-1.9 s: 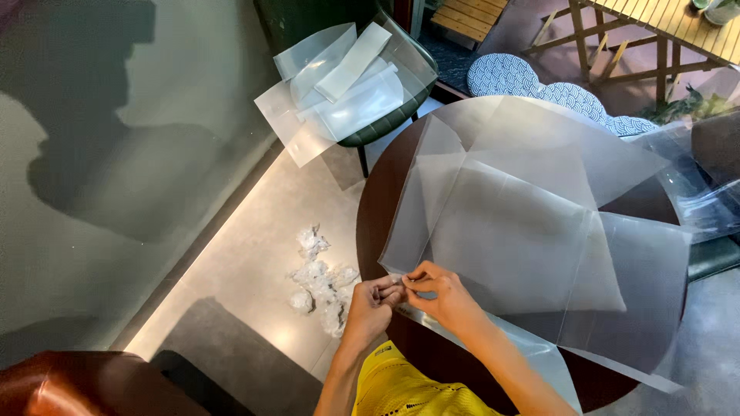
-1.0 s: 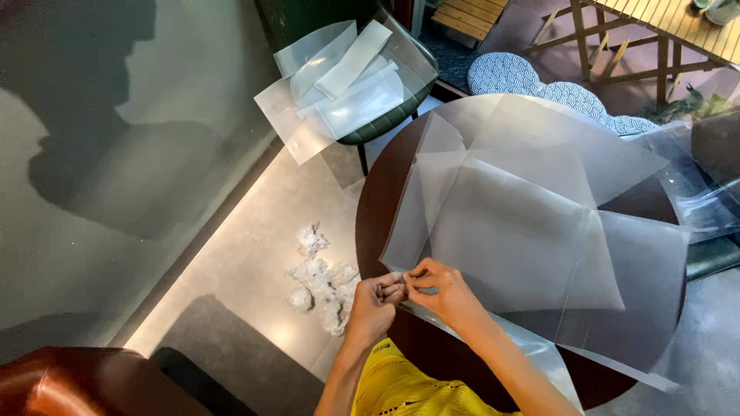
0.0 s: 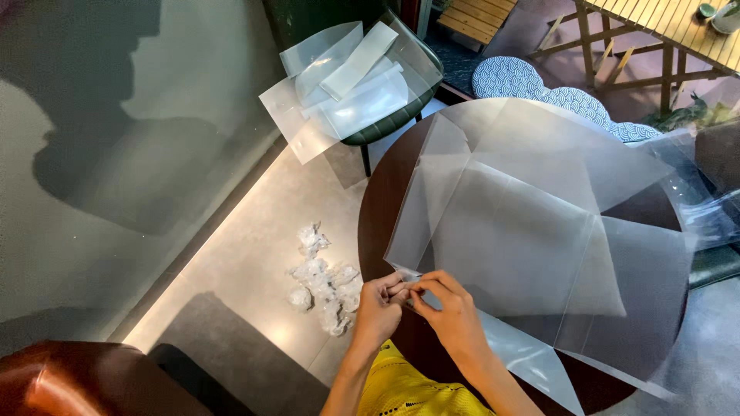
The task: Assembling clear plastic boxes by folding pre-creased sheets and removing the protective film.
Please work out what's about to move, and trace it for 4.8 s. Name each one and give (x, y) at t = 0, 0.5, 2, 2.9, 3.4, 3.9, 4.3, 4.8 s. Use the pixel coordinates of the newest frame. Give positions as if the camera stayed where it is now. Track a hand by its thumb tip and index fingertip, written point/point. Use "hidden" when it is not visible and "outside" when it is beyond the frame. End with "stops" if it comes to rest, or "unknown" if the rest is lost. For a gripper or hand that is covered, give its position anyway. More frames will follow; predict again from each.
clear pre-creased plastic box sheet: (517, 252) (517, 252) (512, 253) (516, 256) (514, 258) (511, 258) (512, 266) (522, 267)
left hand: (408, 291)/(421, 277) (410, 291)/(412, 273) (423, 292)/(418, 272) (430, 298)/(431, 289) (429, 312)/(431, 290) (421, 309)/(402, 278) (401, 301)/(411, 296) (393, 298)/(397, 284)
right hand: (413, 294)/(413, 288) (429, 286)/(431, 287) (433, 285)/(434, 284) (437, 288)/(438, 291) (444, 274)/(445, 273) (419, 281)/(420, 288) (421, 279)/(418, 288) (434, 300)/(430, 273)

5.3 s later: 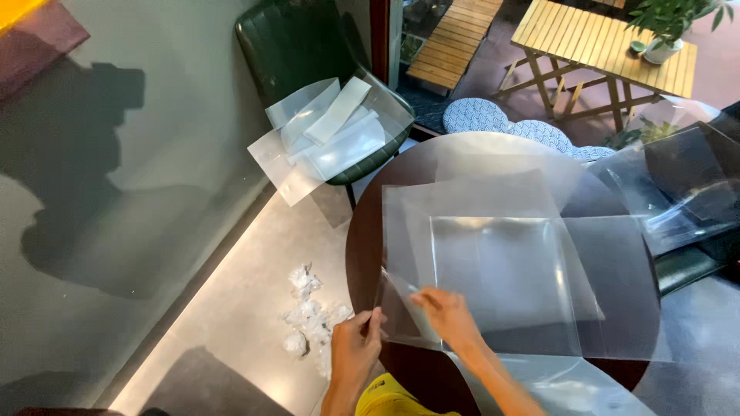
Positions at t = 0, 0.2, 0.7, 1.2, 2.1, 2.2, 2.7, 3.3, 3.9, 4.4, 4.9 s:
clear pre-creased plastic box sheet: (499, 285) (504, 285) (505, 306) (507, 305) (502, 295) (499, 294) (492, 295) (485, 282) (486, 293) (487, 281) (472, 264)
thin protective film: (414, 300) (429, 282) (408, 306) (439, 293) (460, 283) (484, 283) (503, 269) (508, 268) (478, 279) (455, 277) (448, 264)
left hand: (380, 311)/(388, 325) (372, 322)/(381, 335) (387, 285)/(390, 292) (366, 295)/(378, 311) (364, 267)/(376, 289) (353, 268)/(368, 281) (338, 264)/(355, 288) (326, 266)/(341, 289) (352, 279)/(327, 261) (407, 215)/(416, 223) (401, 203)/(407, 211)
right hand: (414, 303)/(412, 303) (447, 286)/(445, 301) (402, 301)/(407, 306) (457, 278)/(454, 282) (481, 256)/(472, 264) (502, 259)/(496, 262) (538, 261)/(540, 270) (535, 271)/(528, 279) (489, 264)/(472, 260) (459, 234)/(462, 238) (473, 201)/(463, 210)

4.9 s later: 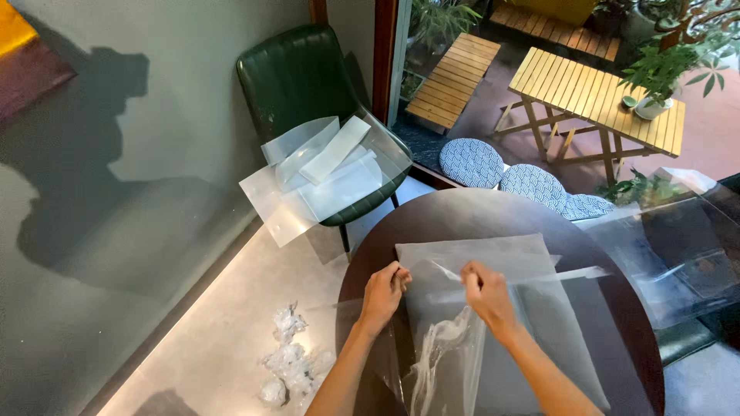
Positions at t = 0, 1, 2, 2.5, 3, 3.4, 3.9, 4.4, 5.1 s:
clear pre-creased plastic box sheet: (474, 347) (473, 351) (512, 402) (505, 392) (504, 401) (500, 409) (494, 401) (495, 401) (491, 395)
thin protective film: (447, 341) (501, 346) (512, 394) (490, 384) (549, 379) (549, 393) (551, 407) (552, 415) outside
left hand: (401, 271)/(406, 282) (379, 258)/(385, 272) (414, 310)/(385, 294) outside outside outside outside outside outside
right hand: (476, 273)/(465, 282) (598, 325)/(579, 325) (577, 385)/(582, 380) outside/(485, 369) outside outside outside outside outside

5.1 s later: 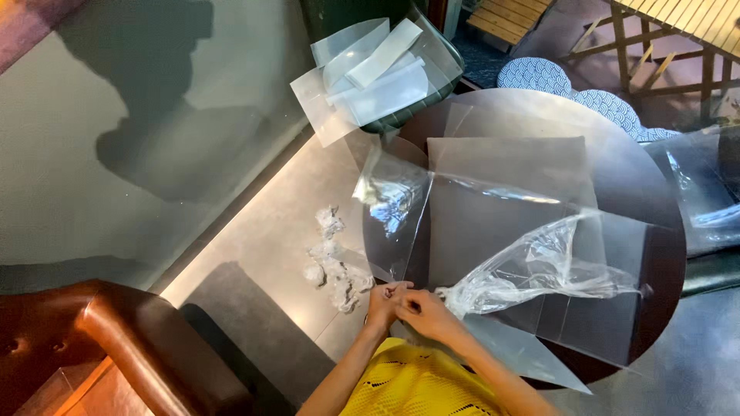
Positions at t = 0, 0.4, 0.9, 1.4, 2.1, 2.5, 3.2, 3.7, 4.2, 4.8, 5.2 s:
clear pre-creased plastic box sheet: (491, 254) (492, 250) (489, 247) (487, 252) (486, 243) (482, 241) (485, 237) (490, 232) (496, 223) (473, 222) (470, 196)
thin protective film: (534, 269) (526, 266) (526, 262) (526, 262) (537, 258) (556, 261) (549, 251) (559, 254) (568, 241) (504, 231) (503, 216)
left hand: (409, 287)/(412, 285) (402, 278)/(412, 281) (403, 275)/(407, 284) (389, 282)/(405, 301) (374, 266)/(385, 283) (370, 256)/(381, 271) (436, 286)/(452, 313) (393, 278)/(408, 298) (356, 261)/(373, 274) (380, 223)/(389, 232) (399, 175)/(402, 188)
right hand: (401, 310)/(417, 310) (404, 320)/(423, 332) (409, 318)/(408, 307) (456, 299)/(459, 301) (550, 302)/(544, 315) (577, 299)/(576, 302) (536, 296)/(540, 288) (593, 302)/(588, 288) (628, 257)/(640, 254) (450, 333)/(446, 293) (470, 301)/(448, 294)

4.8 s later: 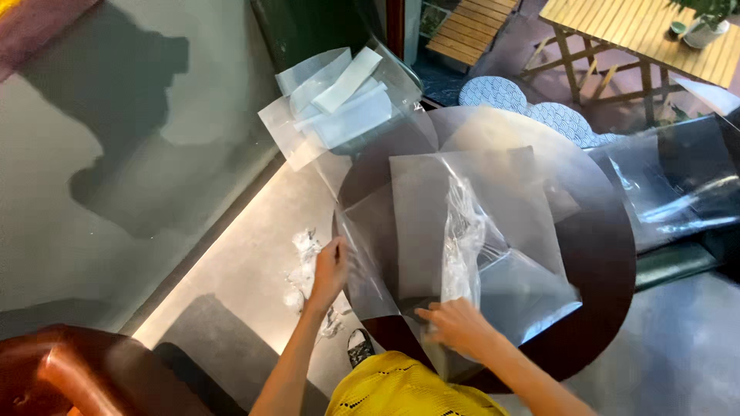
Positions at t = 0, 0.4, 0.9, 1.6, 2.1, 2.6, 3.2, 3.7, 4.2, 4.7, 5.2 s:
clear pre-creased plastic box sheet: (434, 237) (428, 212) (450, 214) (451, 211) (445, 222) (450, 213) (450, 212) (450, 212) (454, 207) (457, 198) (463, 198)
thin protective film: (465, 243) (462, 229) (487, 232) (479, 233) (484, 243) (498, 246) (505, 239) (502, 237) (502, 235) (537, 250) (588, 280)
left hand: (345, 245)/(354, 253) (359, 197)/(363, 209) (363, 194)/(384, 209) (405, 281)/(408, 285) (386, 275)/(393, 274) (379, 263)/(387, 266) (401, 346)/(410, 323) (404, 262)/(422, 282) (380, 248)/(396, 264) (365, 203)/(362, 227) (347, 199)/(366, 210)
right hand: (422, 348)/(416, 308) (438, 314)/(417, 308) (425, 299)/(424, 286) (423, 294)/(421, 295) (444, 307)/(446, 315) (511, 302)/(493, 301) (481, 294)/(485, 297) (474, 283)/(477, 282) (499, 261)/(502, 260) (575, 259)/(560, 263) (724, 302)/(700, 275)

